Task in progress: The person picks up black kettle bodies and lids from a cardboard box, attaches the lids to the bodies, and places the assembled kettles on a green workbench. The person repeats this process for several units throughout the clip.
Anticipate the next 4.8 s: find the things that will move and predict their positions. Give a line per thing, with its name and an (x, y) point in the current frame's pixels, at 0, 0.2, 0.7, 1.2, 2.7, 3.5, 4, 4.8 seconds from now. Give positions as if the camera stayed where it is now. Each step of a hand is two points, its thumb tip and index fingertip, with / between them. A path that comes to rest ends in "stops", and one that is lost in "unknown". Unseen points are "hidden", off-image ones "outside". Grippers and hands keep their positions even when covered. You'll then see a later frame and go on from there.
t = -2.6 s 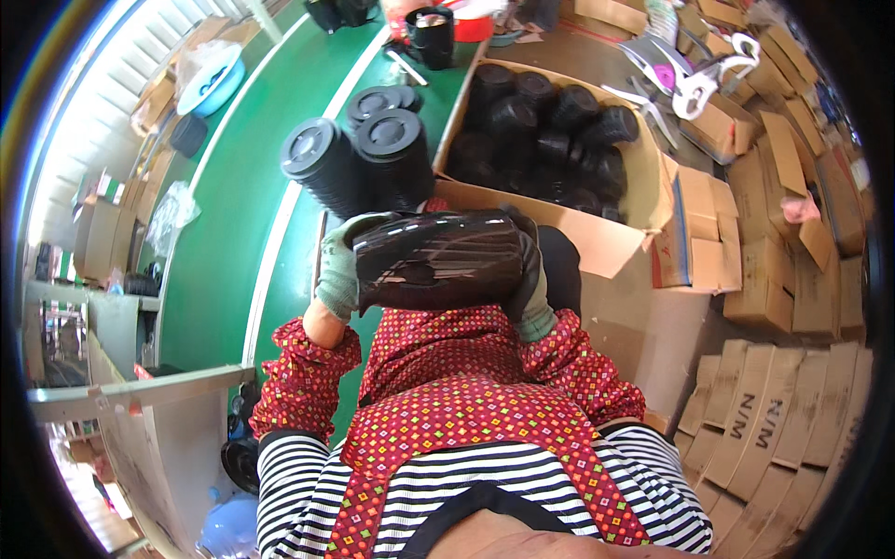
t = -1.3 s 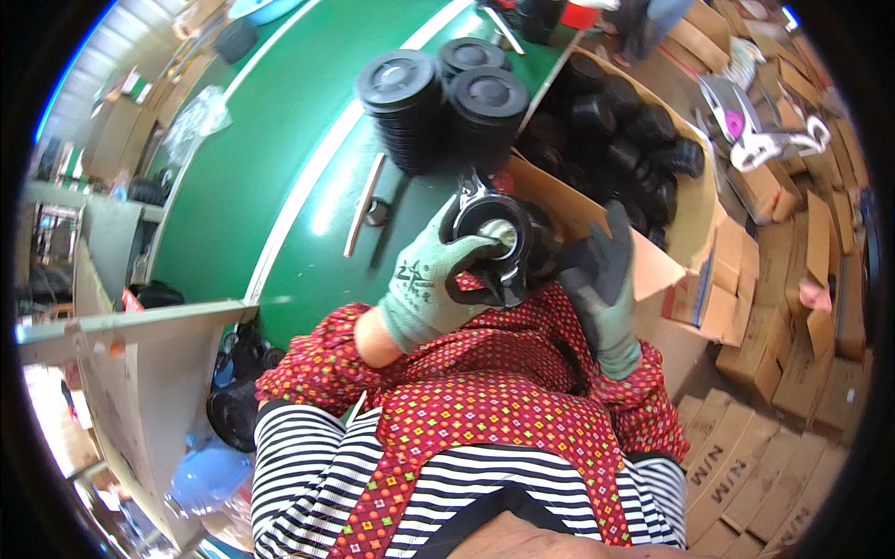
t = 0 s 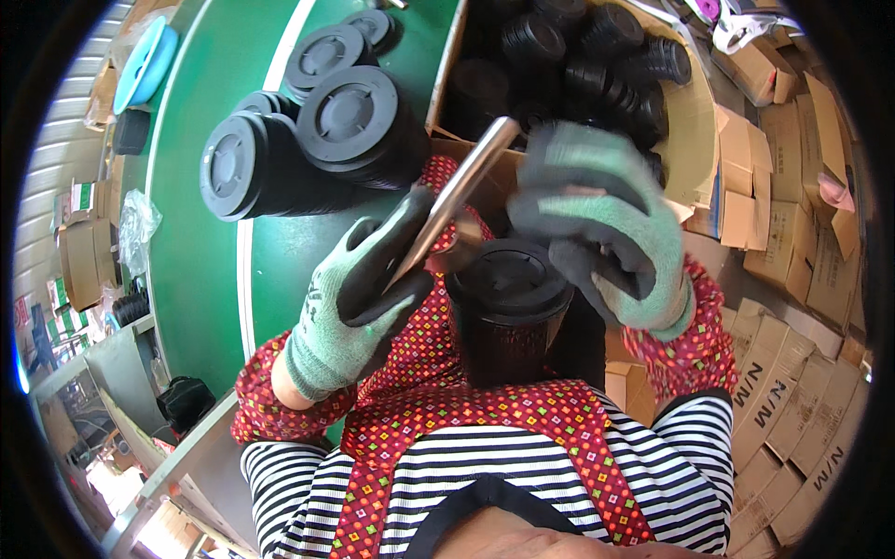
glossy black kettle body: (506, 324) (506, 324) (506, 324) (506, 324) (506, 324) (492, 320) (406, 270) (201, 176)
metal T-handle wrench: (453, 210) (501, 259) (511, 263) (508, 273) (509, 262) (334, 255) (328, 266) (328, 266)
round black plastic lid: (509, 279) (509, 279) (509, 279) (509, 279) (509, 279) (516, 258) hidden hidden
left hand: (419, 287)/(412, 202) (458, 301)/(480, 215) (621, 335)/(634, 268) (454, 359)/(494, 346) (492, 236)/(514, 200) (330, 270)/(323, 262) (384, 336)/(364, 293) (217, 179)/(216, 186)
right hand: (538, 262)/(512, 218) (506, 206)/(487, 181) (485, 253)/(455, 252) (502, 244)/(488, 217) (546, 292)/(536, 228) (521, 272)/(529, 228) (491, 176)/(439, 182) (440, 261)/(423, 239)

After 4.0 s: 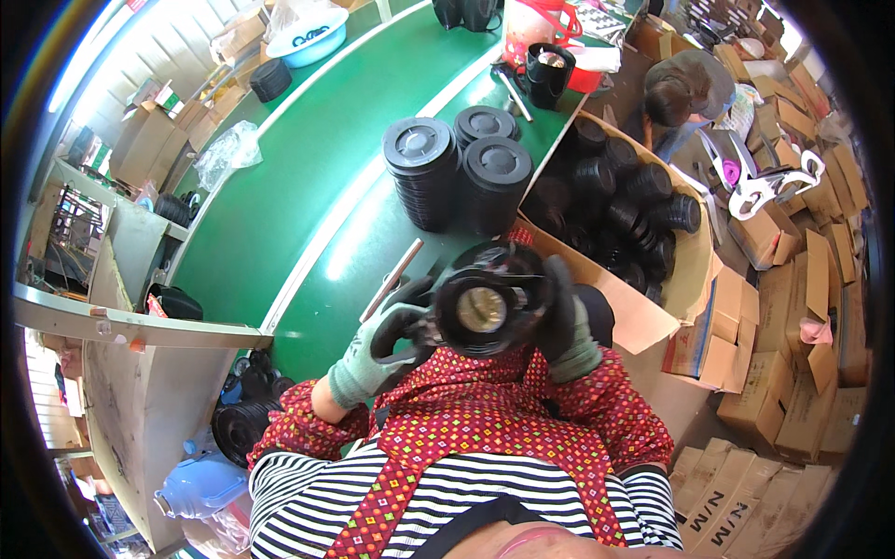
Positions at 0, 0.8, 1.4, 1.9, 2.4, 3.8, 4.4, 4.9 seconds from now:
glossy black kettle body: (489, 298) (304, 157) stops
glossy black kettle body: (175, 303) (175, 303) (148, 310) (163, 269) (223, 239) hidden hidden (474, 343)
round black plastic lid: (496, 162) (496, 162) (496, 162) (496, 162) (496, 162) (496, 162) (486, 243) (548, 351)
left hand: (429, 357)/(431, 312) (308, 170)/(299, 176) (174, 278)/(151, 302) (184, 279)/(171, 288) (274, 280)/(264, 264) unknown
right hand: (556, 263)/(513, 257) (481, 324)/(477, 300) (484, 330)/(475, 308) unknown

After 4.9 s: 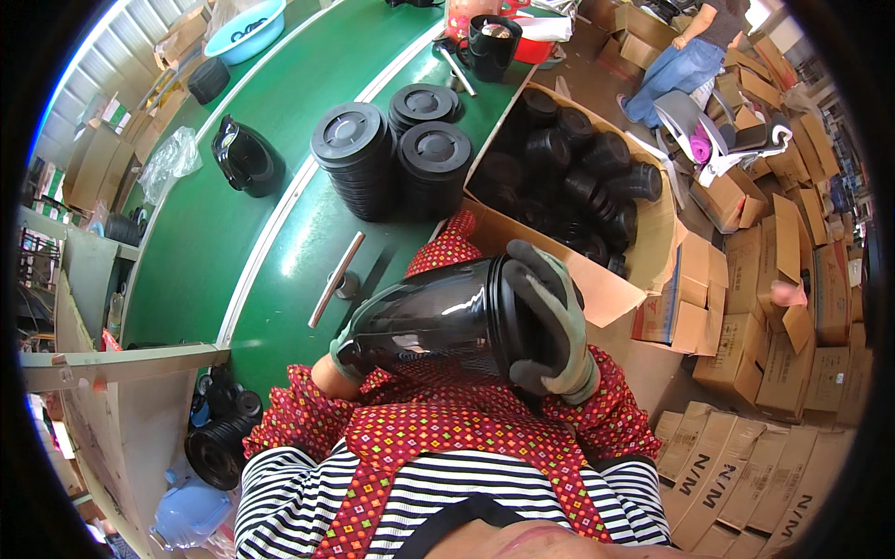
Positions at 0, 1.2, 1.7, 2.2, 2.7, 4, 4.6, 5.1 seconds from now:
glossy black kettle body: (434, 321) (452, 303) (466, 287) (436, 318) (451, 271) (464, 272) (495, 337) (507, 347)
metal T-handle wrench: (338, 281) (338, 281) (338, 281) (338, 281) (338, 281) (338, 281) (338, 273) (467, 248)
round black plastic lid: (509, 319) (552, 309) (557, 303) (510, 331) (542, 285) hidden (502, 289) (516, 301)
left hand: (433, 314)/(466, 295) (404, 300)/(405, 254) (419, 282)/(422, 239) (449, 328)/(464, 288) (411, 268)/(417, 243) (457, 316)/(457, 269) (325, 306)/(314, 259) (422, 297)/(431, 240)
right hand: (499, 373)/(508, 268) (560, 297)/(539, 245) (565, 290)/(544, 243) (509, 419)/(487, 333) (543, 283)/(539, 237) (526, 305)/(552, 250) (497, 297)/(507, 267) (537, 306)/(530, 272)

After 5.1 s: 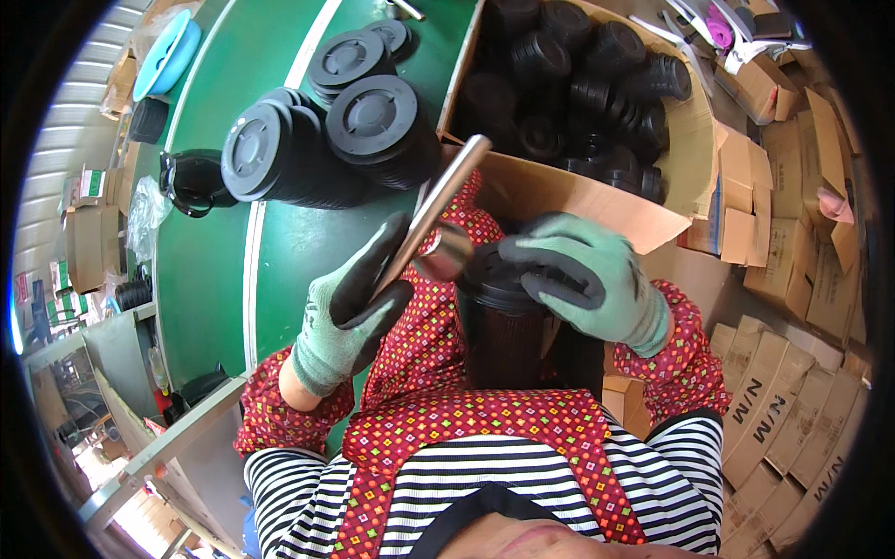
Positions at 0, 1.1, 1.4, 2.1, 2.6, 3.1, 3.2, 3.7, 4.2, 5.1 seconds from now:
glossy black kettle body: (503, 330) (490, 276) (490, 276) (490, 276) (522, 302) (523, 250) (510, 236) (246, 264) (203, 218) (201, 214)
glossy black kettle body: (203, 386) (203, 386) (203, 386) (203, 386) (203, 386) (203, 386) (203, 386) (203, 386) (203, 386) (183, 308)
metal T-handle wrench: (434, 224) (529, 232) (543, 234) (535, 244) (444, 202) (354, 265) (345, 270) stops
round black plastic lid: (506, 274) (485, 271) (485, 271) (485, 271) (531, 252) hidden hidden hidden hidden hidden
left hand: (398, 292)/(392, 224) (556, 400)/(575, 353) (520, 272)/(533, 279) (491, 227)/(499, 212) (403, 232)/(399, 219) (358, 299)/(325, 273) (378, 308)/(328, 265) (244, 293)/(246, 281) (207, 230)/(202, 250) (204, 310)/(184, 312)
right hand: (531, 278)/(511, 242) (509, 248)/(504, 218) (540, 295)/(536, 238) (540, 289)/(571, 224) (542, 313)/(549, 233) (596, 196)/(577, 179) (589, 173)/(536, 164) (415, 253)/(409, 224) (424, 274)/(409, 250) (382, 278)/(356, 245)

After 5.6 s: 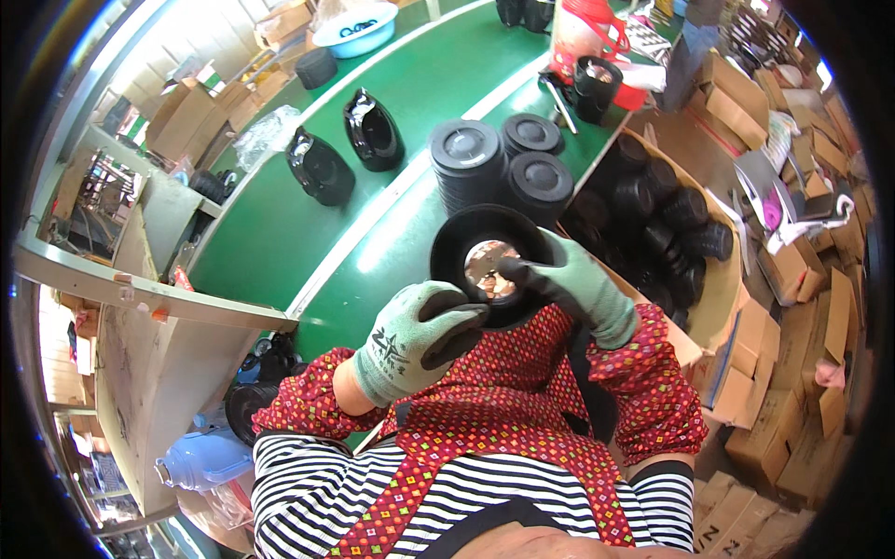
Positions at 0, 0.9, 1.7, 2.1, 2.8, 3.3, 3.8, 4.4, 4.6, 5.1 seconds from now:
glossy black kettle body: (489, 266) (469, 289) (519, 307) (537, 313) (565, 322) (561, 312) (583, 293) (539, 305) (546, 296) (536, 283)
round black plastic lid: (540, 179) (537, 178) (594, 299) (618, 321) (631, 345) (632, 347) (645, 326) (605, 319) (621, 309) hidden
left hand: (464, 330)/(477, 303) (483, 328)/(511, 297) (500, 333)/(528, 316) (511, 313)/(527, 284) (527, 308)/(529, 226) (518, 300)/(528, 239) (528, 268)/(539, 240) (536, 344)/(560, 325) (532, 325)/(552, 306) (505, 256)/(513, 227)
right hand: (506, 263)/(499, 230) (516, 209)/(535, 163) (576, 345)/(595, 262) (605, 359)/(628, 283) (649, 302)/(604, 279) (640, 314)/(608, 277) (636, 301)/(637, 266) (574, 396)/(578, 311) (592, 344)/(609, 288) (569, 323)/(602, 266)

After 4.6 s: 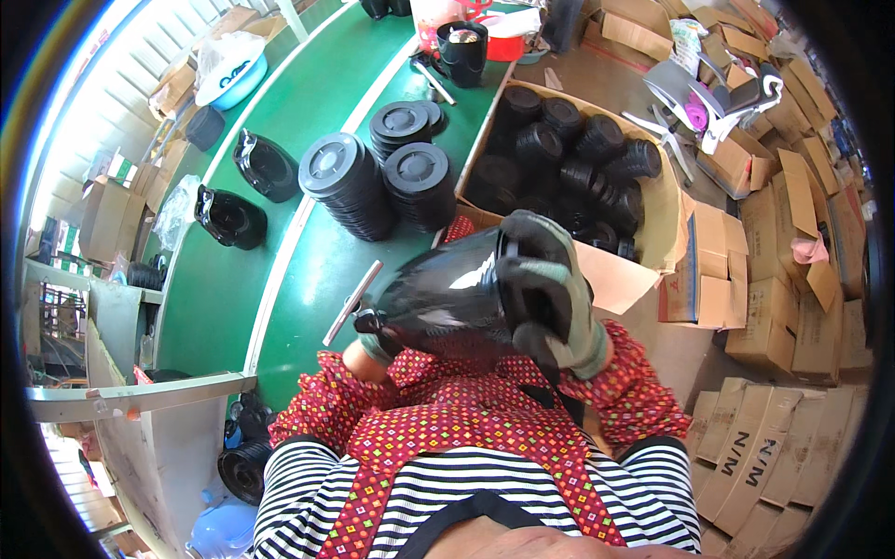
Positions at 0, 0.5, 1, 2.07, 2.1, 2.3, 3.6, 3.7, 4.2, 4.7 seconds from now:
glossy black kettle body: (445, 296) (440, 281) (464, 291) (525, 312) (520, 317) (502, 346) (490, 300) stops
metal T-handle wrench: (352, 303) (352, 303) (352, 303) (362, 294) (362, 295) (361, 300) (513, 277) (509, 290) (526, 299) (527, 300)
round black plastic lid: (523, 291) hidden hidden hidden hidden (511, 295) (491, 294) (491, 294) (491, 294) hidden
left hand: (453, 325)/(471, 295) (401, 262)/(400, 229) (455, 360)/(469, 282) (360, 326)/(342, 279) (358, 331)/(339, 281) (352, 337)/(343, 291) (589, 353)/(602, 304) (577, 387)/(603, 337) (491, 300)/(500, 325) (521, 301)/(529, 226)
right hand: (508, 336)/(502, 270) (485, 313)/(498, 241) (507, 341)/(474, 284) (534, 271)/(538, 242) (520, 279)/(528, 250) (492, 297)/(504, 272) (506, 276)/(476, 271) (498, 286)/(470, 275) (523, 300)/(517, 276) (513, 294)/(513, 265)

